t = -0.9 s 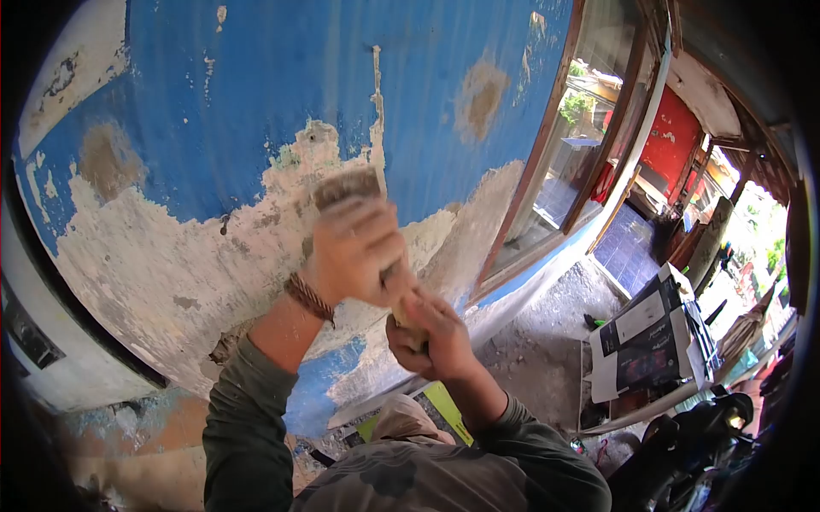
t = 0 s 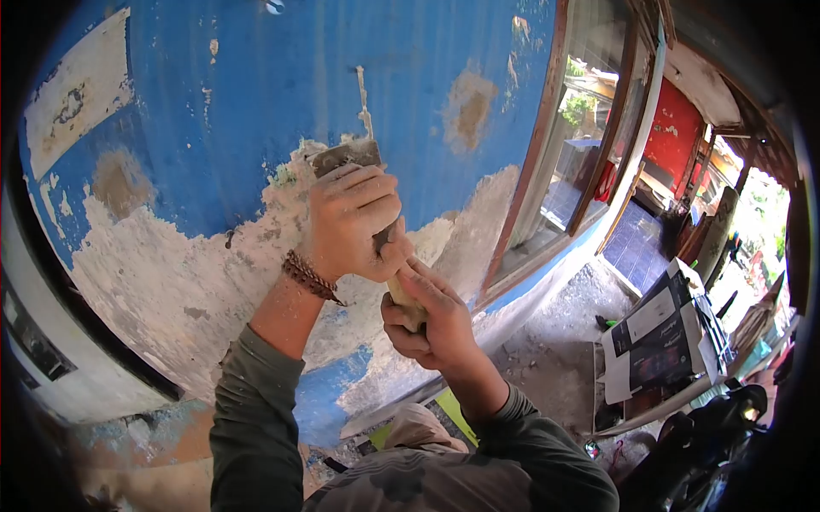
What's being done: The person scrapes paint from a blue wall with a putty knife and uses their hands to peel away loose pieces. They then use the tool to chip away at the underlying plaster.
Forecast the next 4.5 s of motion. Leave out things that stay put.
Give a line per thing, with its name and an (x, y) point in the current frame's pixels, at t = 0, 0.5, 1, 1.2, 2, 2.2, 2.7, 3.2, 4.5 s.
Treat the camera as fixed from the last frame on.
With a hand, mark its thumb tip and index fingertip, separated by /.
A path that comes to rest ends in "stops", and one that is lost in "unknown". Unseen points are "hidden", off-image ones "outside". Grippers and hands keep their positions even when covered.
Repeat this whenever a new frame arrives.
putty knife with pale handle: (382, 241) (379, 280) (378, 264) (392, 253) (398, 254) (403, 211) (384, 245) (385, 278) (454, 372)
left hand: (392, 219)/(385, 208) (393, 253)/(380, 245) (386, 247)/(381, 232) (397, 225)/(391, 220) (401, 230)/(396, 221) (403, 192)/(394, 181) (399, 231)/(381, 218) (399, 252)/(382, 242) (407, 269)/(408, 245)
right hand: (407, 268)/(382, 251) (398, 304)/(380, 291) (394, 299)/(382, 276) (415, 280)/(390, 261) (419, 279)/(400, 256) (424, 251)/(405, 229) (406, 271)/(391, 267) (402, 305)/(383, 285) (459, 392)/(454, 375)

